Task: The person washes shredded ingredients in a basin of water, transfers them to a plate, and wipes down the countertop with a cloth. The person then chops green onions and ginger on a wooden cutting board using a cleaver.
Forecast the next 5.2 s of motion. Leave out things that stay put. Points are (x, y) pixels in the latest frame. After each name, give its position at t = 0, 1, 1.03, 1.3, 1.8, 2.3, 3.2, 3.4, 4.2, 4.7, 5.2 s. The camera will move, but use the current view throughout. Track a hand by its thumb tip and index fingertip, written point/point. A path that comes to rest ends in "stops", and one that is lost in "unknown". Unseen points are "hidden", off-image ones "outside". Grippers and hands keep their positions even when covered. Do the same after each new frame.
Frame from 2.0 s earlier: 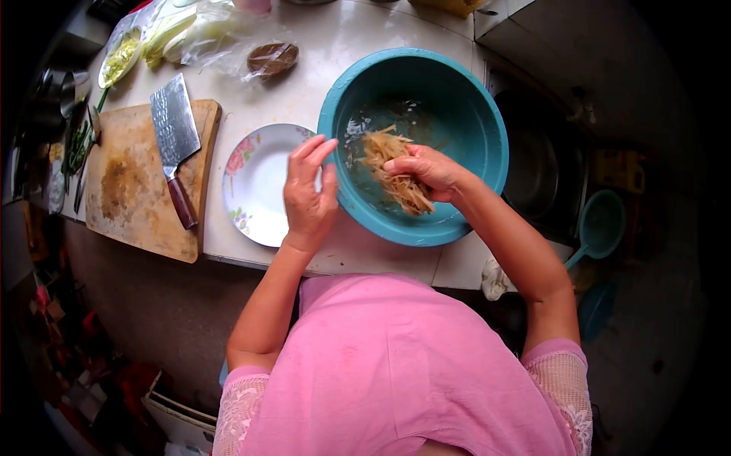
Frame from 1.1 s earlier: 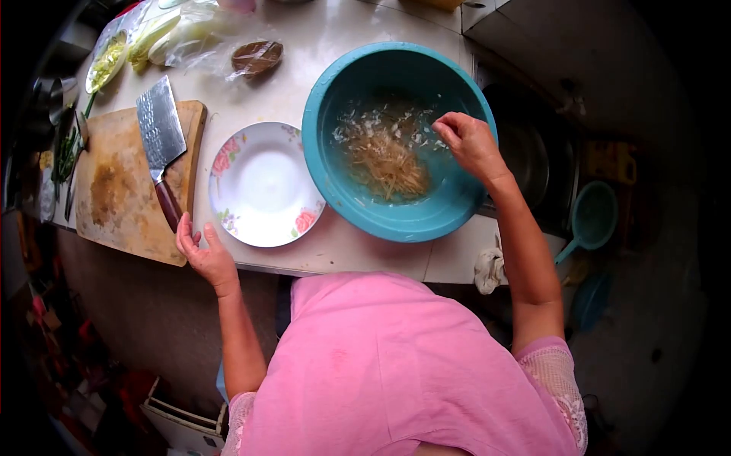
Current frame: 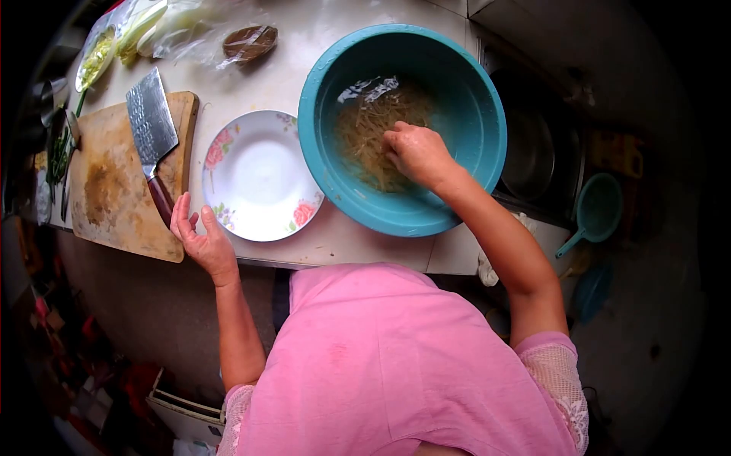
left hand: (204, 207)/(187, 194) (200, 200)/(183, 186) (200, 200)/(183, 186) (201, 198)/(184, 184) (200, 200)/(185, 186) (200, 198)/(183, 184) (199, 196)/(181, 182) (202, 193)/(185, 178) (203, 199)/(183, 183) (232, 207)/(228, 197) (231, 219)/(231, 204)
right hand: (394, 151)/(393, 148) (430, 134)/(421, 129) (433, 132)/(423, 128) (423, 133)/(423, 125) (398, 126)/(398, 121) (400, 127)/(402, 123) (492, 121)/(485, 124) (665, 305)/(671, 296) (454, 126)/(435, 123) (364, 136)/(368, 101) (402, 165)/(393, 138)

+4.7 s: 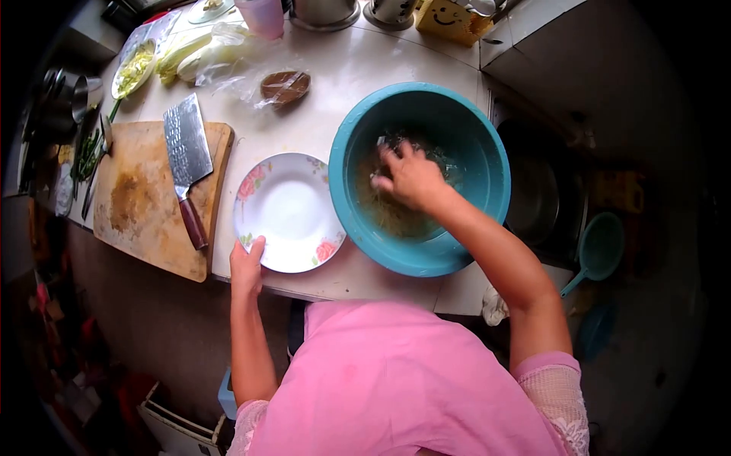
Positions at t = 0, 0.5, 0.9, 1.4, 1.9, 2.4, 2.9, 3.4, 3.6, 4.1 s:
white floral plate: (289, 212) (283, 216) (260, 224) (356, 150) (246, 229) (264, 230) (262, 203) (363, 165) (397, 175) (367, 181)
bunch of tan shredded strips: (399, 203) (399, 203) (399, 203) (399, 203) (399, 203) (397, 198) (436, 195) (473, 185) (480, 167) (346, 178)
left hand: (259, 237)/(255, 228) (258, 248)/(258, 234) (239, 272)/(230, 243) (296, 229)/(269, 202) (227, 273)/(221, 250) (242, 266)/(236, 245) (231, 253)/(225, 227) (325, 207)/(309, 175) (356, 202)/(352, 174) (308, 218)/(304, 200)
right hand: (384, 184)/(389, 152) (416, 212)/(409, 187) (423, 218)/(425, 197) (421, 233)/(420, 226) (418, 189)/(426, 163) (377, 195)/(391, 151) (435, 192)/(430, 175) (472, 181)/(470, 158) (478, 176)/(476, 143) (462, 161)/(464, 160)

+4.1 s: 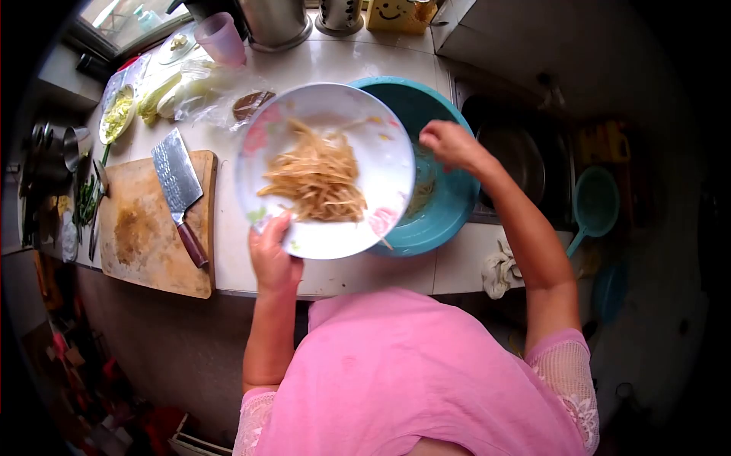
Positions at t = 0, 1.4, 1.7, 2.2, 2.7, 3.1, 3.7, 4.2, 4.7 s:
white floral plate: (326, 171) (336, 174) (327, 183) (239, 179) (258, 179) (308, 166) (253, 171) (228, 190) (256, 229)
bunch of tan shredded strips: (316, 177) (331, 177) (324, 184) (237, 185) (256, 184) (306, 168) (247, 171) (225, 192) (257, 231)
left hand: (283, 215)/(278, 201) (300, 212)/(296, 192) (288, 222)/(283, 205) (212, 235)/(206, 217) (228, 231)/(222, 212) (276, 212)/(269, 190) (212, 234)/(214, 217) (199, 246)/(199, 229) (237, 266)/(234, 251)
right hand: (423, 140)/(426, 140) (388, 161)/(382, 141) (410, 127)/(410, 127) (360, 166)/(376, 150) (348, 209)/(354, 213) (424, 151)/(418, 157) (421, 159)/(422, 153) (371, 161)/(378, 148) (374, 228)/(376, 228)

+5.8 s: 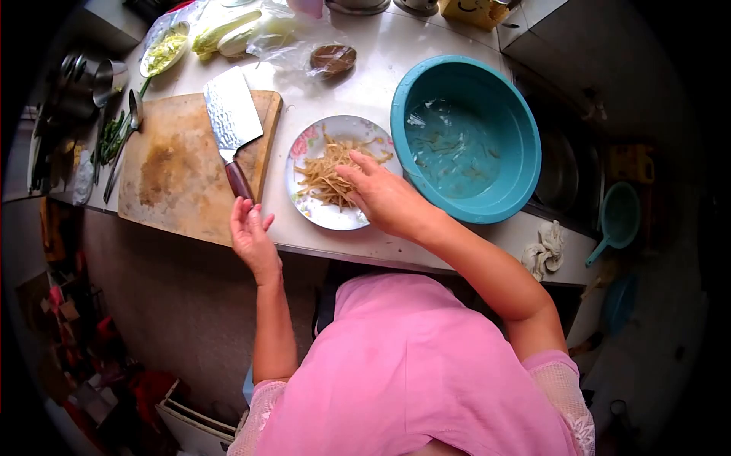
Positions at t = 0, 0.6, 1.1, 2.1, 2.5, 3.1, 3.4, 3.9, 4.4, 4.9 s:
teal plastic basin: (466, 139) (464, 139) (482, 137) (585, 113) (625, 134) (550, 111) (531, 133) (498, 143) (510, 124) (512, 123)
light teal strainer with handle: (619, 215) (619, 215) (625, 222) (607, 192) (610, 183) (619, 189) (636, 187) (615, 189) (603, 197) (600, 182)
left hand: (253, 210)/(242, 198) (455, 189)/(439, 182) (475, 201)/(458, 177) (581, 145)/(583, 126) (622, 163)/(640, 150) (552, 161)/(533, 151) (524, 182)/(516, 173) (487, 197)/(475, 189) (508, 165)/(486, 163) (439, 236)/(421, 229)
right hand: (357, 187)/(351, 171) (609, 231)/(620, 228) (604, 249)/(605, 247) (590, 231)/(584, 226) (594, 226)/(585, 217) (608, 235)/(602, 225) (624, 237)/(620, 225) (601, 234)/(596, 226) (598, 238)/(591, 229) (596, 235)/(587, 224)

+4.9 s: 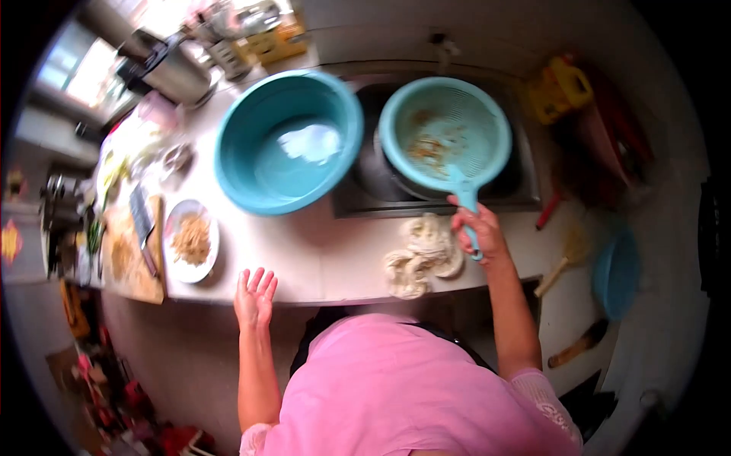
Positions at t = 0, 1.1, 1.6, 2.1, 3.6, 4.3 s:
light teal strainer with handle: (445, 133) (197, 186) (190, 239) (175, 208) (590, 220) (584, 225)
steel bowl: (420, 160) (420, 160) (420, 160) (420, 160) (420, 160) (432, 150)
left hand: (240, 272)/(247, 269) (182, 287)/(186, 282) (169, 289)/(176, 280) (173, 287)/(182, 277) (198, 268)/(183, 259) (264, 197)/(270, 196)
right hand: (465, 209)/(453, 199) (230, 275)/(233, 267) (226, 266)/(208, 247) (209, 267)/(197, 242) (562, 250)/(562, 255) (477, 169)/(477, 170)

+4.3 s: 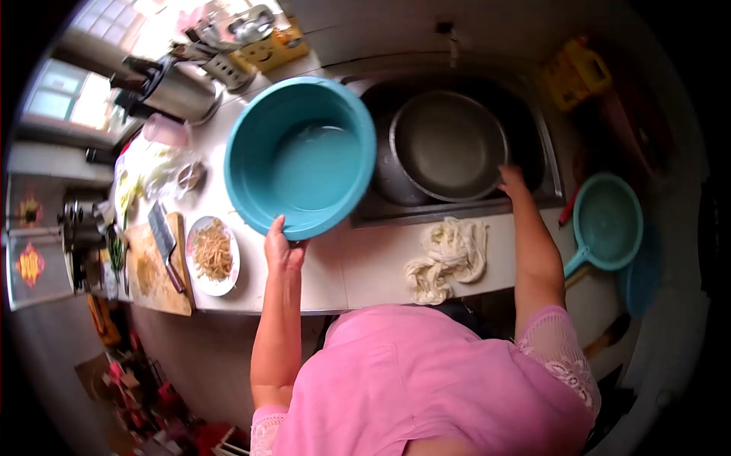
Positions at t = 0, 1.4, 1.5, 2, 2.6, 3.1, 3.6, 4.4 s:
teal plastic basin: (299, 157) (317, 143) (332, 135) (423, 132) (487, 128) (627, 341) (602, 321) (597, 320)
steel bowl: (449, 146) (465, 139) (463, 143) (450, 144) (434, 145) stops
blue plastic colander basket: (642, 271) (642, 271) (642, 271) (642, 271) (642, 271) (642, 271) (642, 271) (679, 275)
left hand: (279, 213)/(286, 210) (289, 205)/(292, 199) (296, 197)/(299, 192) (386, 163)/(381, 160) (250, 297)/(261, 288) (279, 291)/(289, 290) (310, 277)/(317, 275) (306, 280)/(312, 279)
right hand: (497, 163)/(498, 163) (515, 146)/(523, 139) (505, 153)/(512, 148) (485, 148)/(477, 150) (538, 192)/(534, 191) (598, 377)/(595, 371) (599, 367)/(597, 373) (658, 276)/(660, 277)

